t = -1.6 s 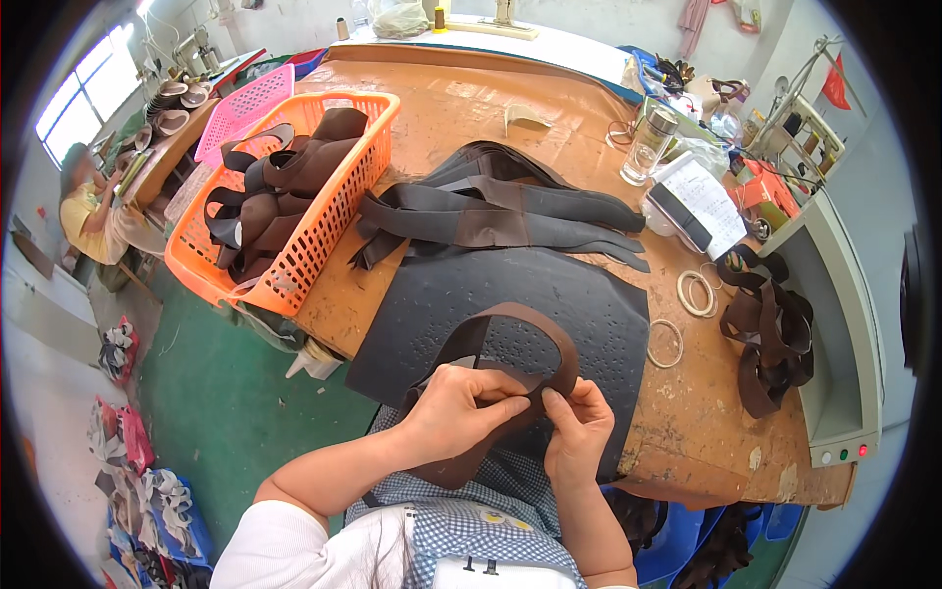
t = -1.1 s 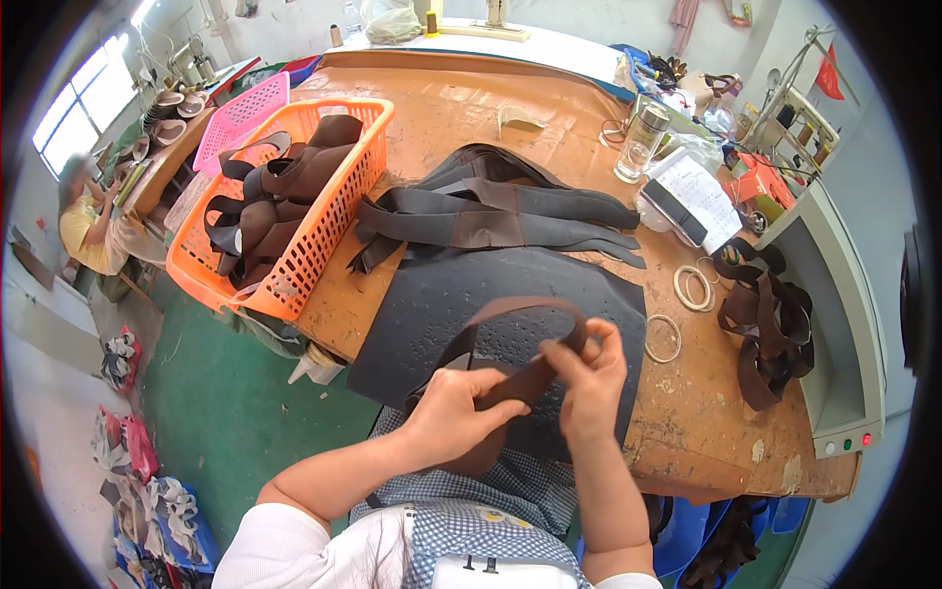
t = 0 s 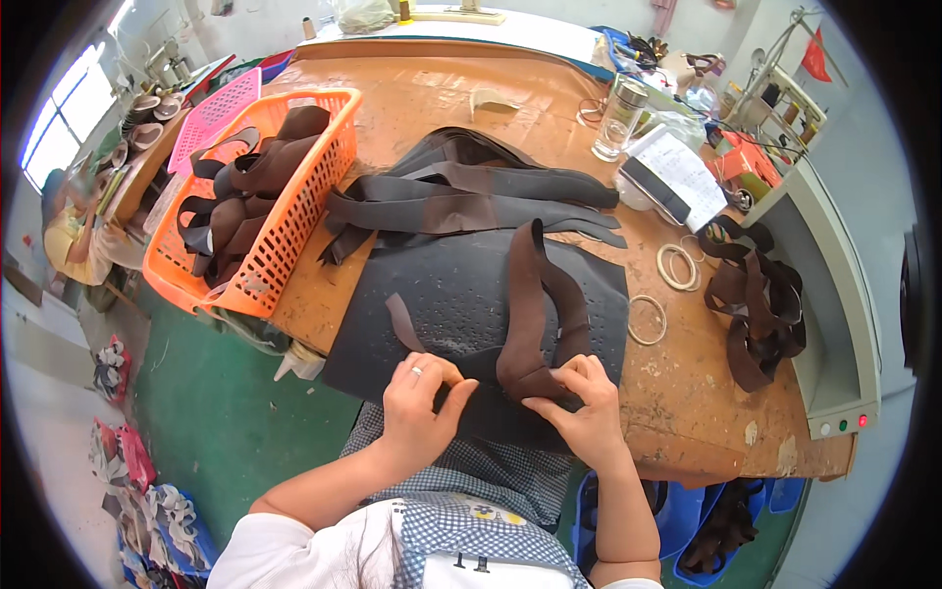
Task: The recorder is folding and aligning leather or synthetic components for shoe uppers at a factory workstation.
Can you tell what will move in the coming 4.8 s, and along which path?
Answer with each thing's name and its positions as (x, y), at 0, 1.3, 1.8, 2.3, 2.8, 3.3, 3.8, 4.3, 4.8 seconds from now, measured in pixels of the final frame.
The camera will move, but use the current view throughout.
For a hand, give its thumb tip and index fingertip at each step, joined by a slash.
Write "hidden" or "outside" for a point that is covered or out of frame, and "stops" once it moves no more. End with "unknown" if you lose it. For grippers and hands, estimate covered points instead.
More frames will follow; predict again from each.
brown leather shoe upper strip with gray lining: (524, 361) (455, 367) (448, 364) (447, 367) (430, 366) (434, 362) (437, 362) (439, 354) (443, 354)
left hand: (467, 388)/(457, 372) (460, 388)/(468, 376) (457, 406)/(463, 381) (422, 404)/(446, 375) (442, 399)/(443, 376) (454, 392)/(452, 374) (442, 385)/(443, 364) (440, 374)/(441, 349) (446, 372)/(444, 348)
right hand: (535, 404)/(548, 377) (465, 429)/(483, 409) (464, 424)/(493, 370) (463, 430)/(482, 387) (458, 430)/(472, 414) (461, 425)/(480, 411) (472, 413)/(483, 410) (467, 405)/(472, 399) (469, 405)/(474, 403)

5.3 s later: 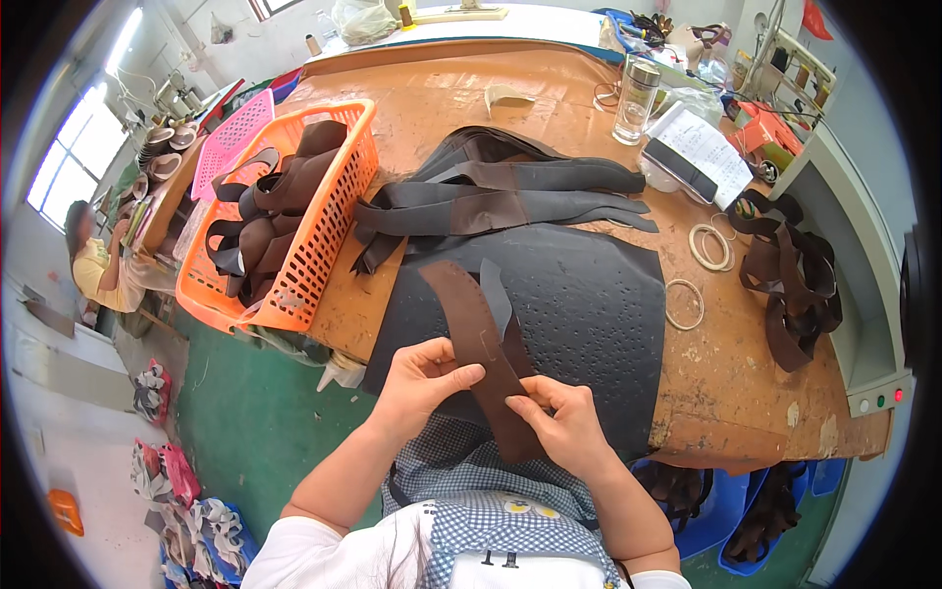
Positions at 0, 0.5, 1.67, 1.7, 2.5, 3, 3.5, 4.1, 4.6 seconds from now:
brown leather shoe upper strip with gray lining: (489, 368) (489, 368) (483, 381) (483, 381) (487, 388) (496, 414) (493, 408) (495, 396) (478, 402)
left hand: (479, 370)/(478, 358) (479, 379)/(477, 365) (467, 373)/(467, 354) (467, 374)/(467, 355) (463, 366)/(462, 354) (478, 389)/(476, 371) (466, 369)/(466, 352) (467, 380)/(481, 365) (471, 383)/(472, 351)
right hand: (511, 402)/(509, 391) (507, 396)/(504, 389) (496, 398)/(498, 399) (496, 397)/(498, 399) (497, 398)/(502, 402) (499, 390)/(509, 388) (497, 390)/(502, 385) (510, 398)/(503, 389) (492, 405)/(501, 372)

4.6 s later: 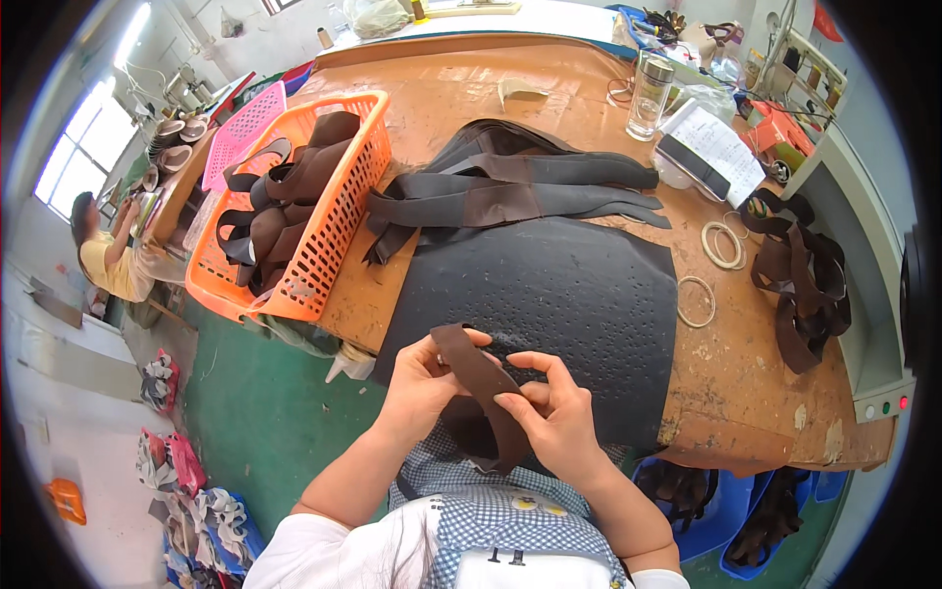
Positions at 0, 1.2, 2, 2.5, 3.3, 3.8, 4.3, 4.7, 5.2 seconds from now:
brown leather shoe upper strip with gray lining: (490, 395) (483, 403) (483, 410) (481, 405) (479, 402) (484, 408) (569, 281) (609, 345) (613, 388)
left hand: (483, 375)/(485, 343) (472, 412)/(479, 378) (479, 397)/(480, 374) (463, 373)/(462, 366) (466, 359)/(467, 347) (510, 363)/(523, 345) (515, 366)/(547, 350) (507, 423)/(524, 404) (510, 425)/(526, 401)
right hand: (504, 398)/(514, 365) (500, 404)/(506, 378) (497, 399)/(499, 397) (495, 405)/(497, 403) (488, 411)/(493, 412) (516, 406)/(514, 355) (605, 341)/(598, 322) (564, 420)/(557, 401) (551, 428)/(546, 410)

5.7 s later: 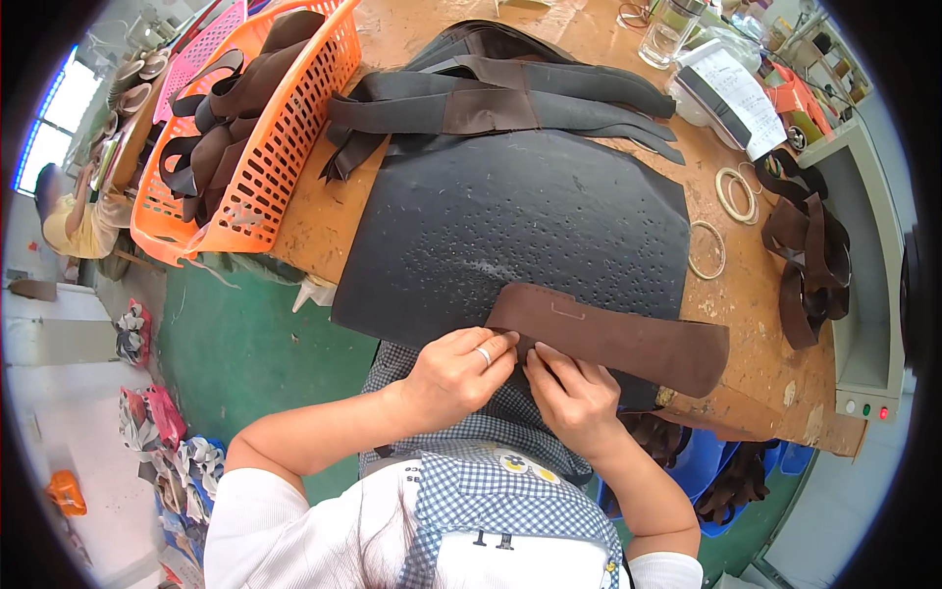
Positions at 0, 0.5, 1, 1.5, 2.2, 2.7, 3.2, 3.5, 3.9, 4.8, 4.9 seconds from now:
brown leather shoe upper strip with gray lining: (611, 337) (614, 320) (605, 248) (600, 319) (604, 327) (607, 338) (601, 350) (627, 305) (647, 250) (583, 340) (581, 361)
left hand: (495, 369)/(509, 349) (504, 354)/(514, 338) (502, 357)/(506, 332) (500, 344)/(505, 332) (503, 352)/(512, 342) (497, 366)/(510, 347) (502, 377)/(507, 332) (516, 379)/(532, 333) (536, 360)/(541, 349) (609, 262)/(610, 255) (611, 268)/(606, 262)
right hand: (538, 372)/(536, 357) (537, 376)/(535, 359) (533, 378)/(528, 354) (535, 381)/(528, 355) (533, 385)/(528, 358) (538, 390)/(531, 362) (545, 384)/(537, 362) (574, 349)/(569, 324) (563, 367)/(571, 333) (636, 278)/(635, 272) (634, 276)/(638, 277)

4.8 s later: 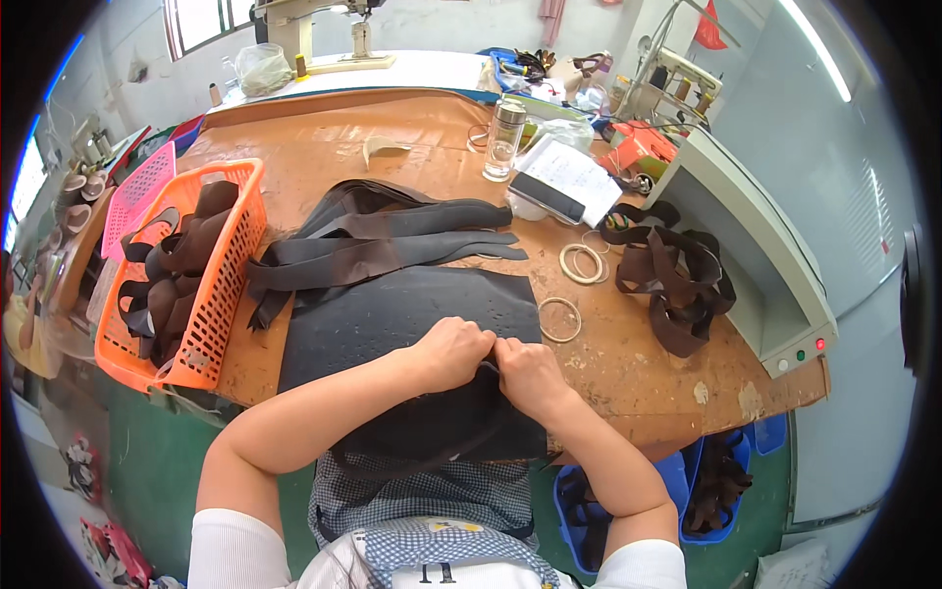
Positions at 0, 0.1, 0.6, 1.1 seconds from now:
right hand: (503, 360)/(500, 356) (500, 359)/(503, 359) (502, 361)/(510, 362) (502, 376)/(513, 374)

